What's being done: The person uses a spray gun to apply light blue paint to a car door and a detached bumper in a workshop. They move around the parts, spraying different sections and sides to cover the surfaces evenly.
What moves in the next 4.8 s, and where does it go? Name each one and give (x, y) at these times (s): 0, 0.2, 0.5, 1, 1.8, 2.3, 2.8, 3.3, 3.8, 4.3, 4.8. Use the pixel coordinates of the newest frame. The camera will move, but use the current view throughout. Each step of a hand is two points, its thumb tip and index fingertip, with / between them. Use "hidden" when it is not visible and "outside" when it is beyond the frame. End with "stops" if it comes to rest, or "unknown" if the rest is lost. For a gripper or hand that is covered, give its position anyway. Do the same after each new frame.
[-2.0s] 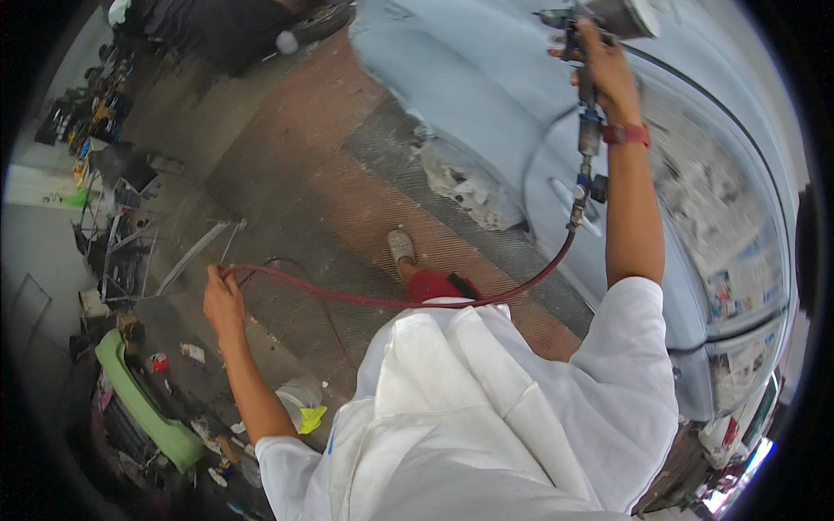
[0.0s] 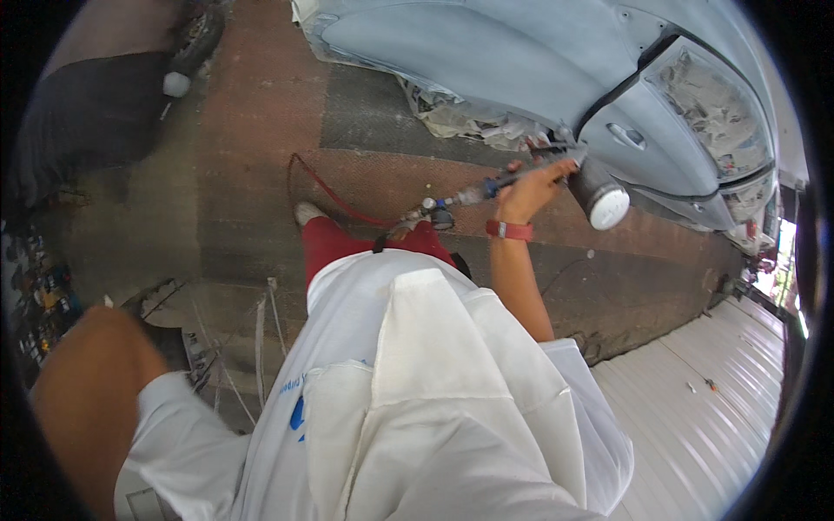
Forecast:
metal spray gun with paint cup: (563, 163) (502, 104) (359, 27) (404, 54) (298, 65) (226, 175) (387, 348) (535, 423) (404, 493) (145, 425) (140, 450)
red air hose: (332, 198) (285, 190) (223, 178) (241, 140) (185, 115) (225, 100) (278, 149) (414, 188) (459, 255) (395, 259) (194, 283)
right hand: (576, 163)/(547, 150) (496, 96)/(478, 96) (343, 22)/(344, 33) (376, 35)/(402, 53) (278, 54)/(308, 65) (197, 142)/(256, 189) (394, 335)/(399, 341) (545, 413)/(544, 409) (420, 491)/(417, 484) (151, 437)/(158, 426) (150, 464)/(146, 444)

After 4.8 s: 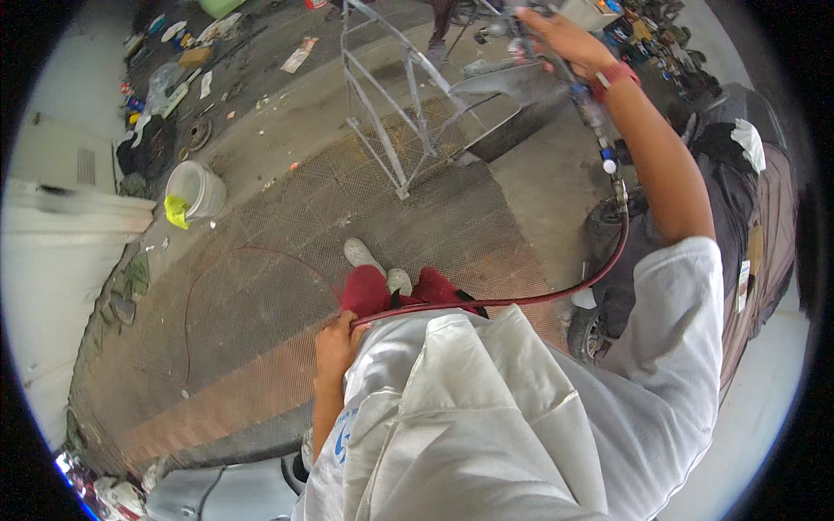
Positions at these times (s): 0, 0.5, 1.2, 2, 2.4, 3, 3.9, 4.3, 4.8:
metal spray gun with paint cup: (537, 29) (542, 12) (622, 16) (633, 68) (574, 84) (618, 82) (616, 100) (565, 136) (621, 111)
red air hose: (482, 303) (524, 253) (612, 196) (556, 239) (514, 287) (562, 260) (557, 261) (508, 299) (558, 250)
left hand: (368, 325)/(352, 323) (421, 257)/(400, 251) (530, 231)/(511, 235) (491, 280)/(476, 290) (463, 355)/(455, 365) (516, 322)/(504, 331) (524, 316)/(517, 328) (495, 364)/(493, 374) (527, 304)/(519, 315)
right hand: (518, 11)/(522, 34) (525, 14)/(543, 35) (613, 11)/(618, 25) (627, 66)/(622, 78) (567, 81)/(559, 94) (612, 84)/(605, 93) (615, 99)/(607, 106) (567, 145)/(551, 150) (619, 114)/(612, 121)

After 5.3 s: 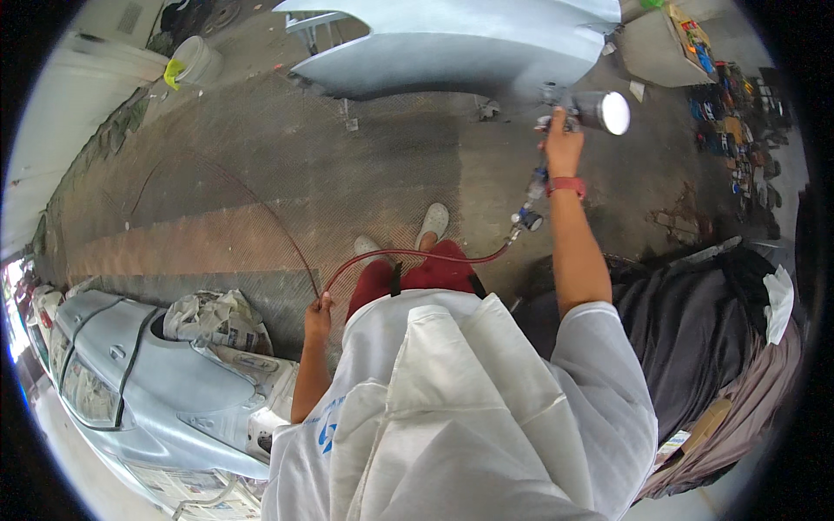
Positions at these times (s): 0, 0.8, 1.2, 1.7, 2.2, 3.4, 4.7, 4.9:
metal spray gun with paint cup: (569, 109) (471, 117) (601, 138) (464, 137) (477, 139) (515, 167) (484, 154) (471, 160)
red air hose: (410, 253) (389, 267) (436, 238) (375, 264) (391, 270) (435, 253) (399, 217) (387, 222)
left hand: (326, 292)/(331, 305) (321, 308)/(326, 318) (362, 279)/(363, 292) (331, 323)/(340, 332) (351, 329)/(358, 340) (410, 295)/(400, 295) (390, 264)/(373, 254) (377, 273)/(356, 264)
right hand: (555, 106)/(546, 117) (457, 129)/(457, 133) (589, 132)/(583, 136) (449, 147)/(454, 136) (465, 151)/(464, 149) (506, 172)/(508, 166) (477, 153)/(481, 148) (464, 159)/(471, 152)

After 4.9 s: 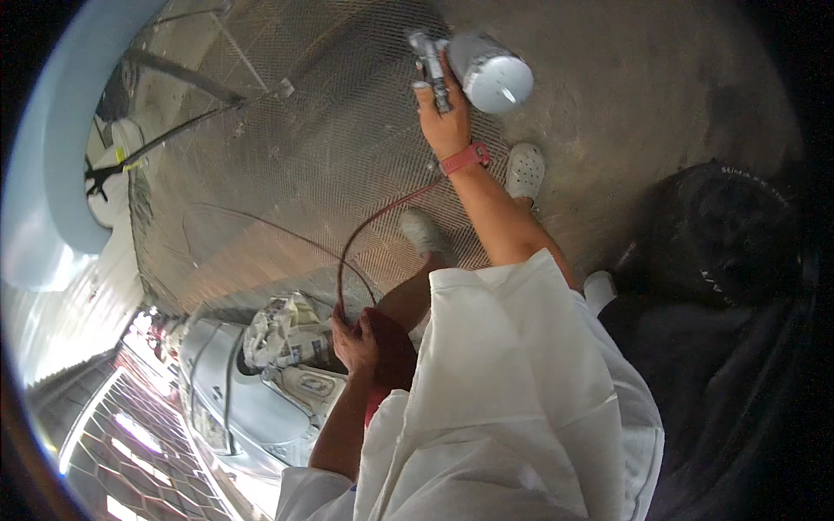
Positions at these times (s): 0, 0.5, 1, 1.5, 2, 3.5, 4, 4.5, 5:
metal spray gun with paint cup: (446, 68) (434, 41) (274, 121) (202, 234) (752, 161) (32, 346) (38, 336) hidden (86, 335)
red air hose: (371, 219) (281, 199) (302, 206) (358, 249) (340, 283) (144, 310) (141, 266) (121, 351) (102, 258)
left hand: (368, 315)/(340, 307) (345, 304)/(309, 301) (347, 304)/(312, 294) (344, 326)/(343, 325) (308, 364)/(311, 362) (141, 353)/(145, 349) (123, 297)/(127, 294) (99, 309)/(102, 298) (78, 239)/(81, 231)
right hand: (423, 76)/(441, 47) (422, 29)/(437, 24) (257, 154)/(280, 109) (218, 277)/(209, 217) unknown

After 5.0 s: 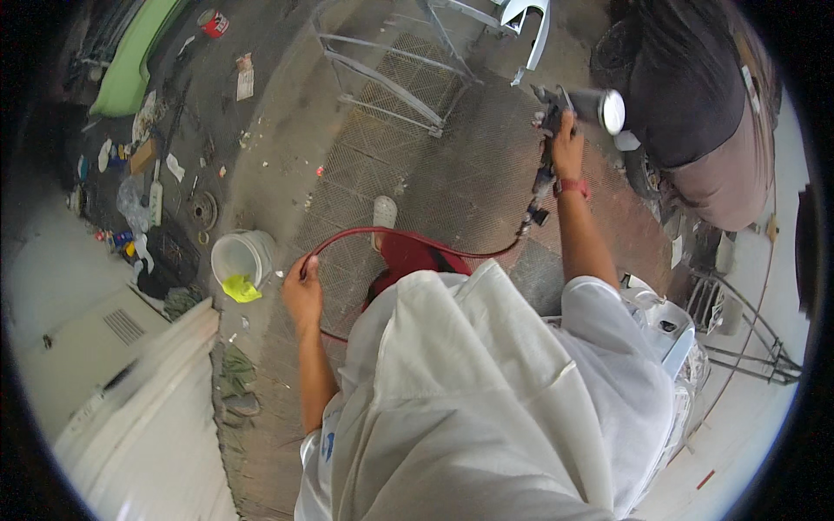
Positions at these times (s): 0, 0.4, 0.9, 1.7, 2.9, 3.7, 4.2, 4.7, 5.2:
metal spray gun with paint cup: (564, 109) (554, 119) (547, 108) outside outside (521, 44) outside outside outside
red air hose: (404, 234) (356, 195) (346, 203) (291, 96) outside (205, 88) (231, 67) (207, 64) outside
left hand: (313, 258)/(308, 255) (250, 239)/(247, 238) (247, 188)/(244, 191) (158, 121)/(162, 128) (154, 37)/(161, 49) (119, 82)/(125, 90) (114, 81)/(119, 88) (118, 59)/(122, 65) outside
right hand: (564, 107)/(547, 120) (562, 113)/(541, 116) (546, 103)/(526, 113) outside outside (504, 19)/(505, 39) outside outside outside

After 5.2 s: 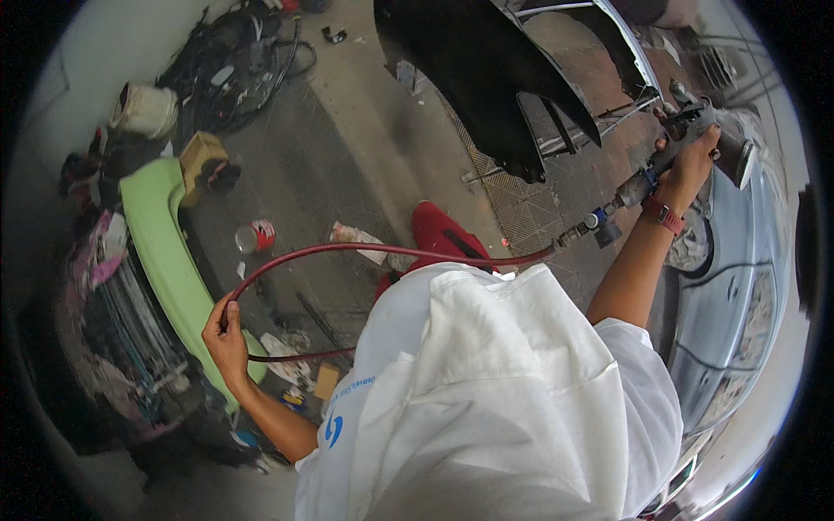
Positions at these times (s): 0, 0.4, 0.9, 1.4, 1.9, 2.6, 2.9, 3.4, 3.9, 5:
metal spray gun with paint cup: (693, 128) (690, 121) (633, 20) outside outside (660, 233) (617, 171) outside outside outside
red air hose: (384, 249) (343, 168) (354, 162) (319, 137) (318, 162) (347, 217) (335, 206) (297, 136) (295, 162) (275, 143)
left hand: (232, 299)/(231, 295) (183, 181)/(184, 177) (222, 116)/(226, 116) (210, 130)/(219, 135) (217, 126)/(225, 132) (258, 138)/(263, 139) (253, 127)/(257, 131) (216, 151)/(224, 162) (218, 145)/(224, 154) (211, 160)/(215, 166)
right hand: (714, 127)/(687, 117) (708, 111)/(682, 106) outside outside outside (679, 218)/(640, 230) (625, 149)/(590, 172) outside outside/(409, 1) outside/(383, 0)

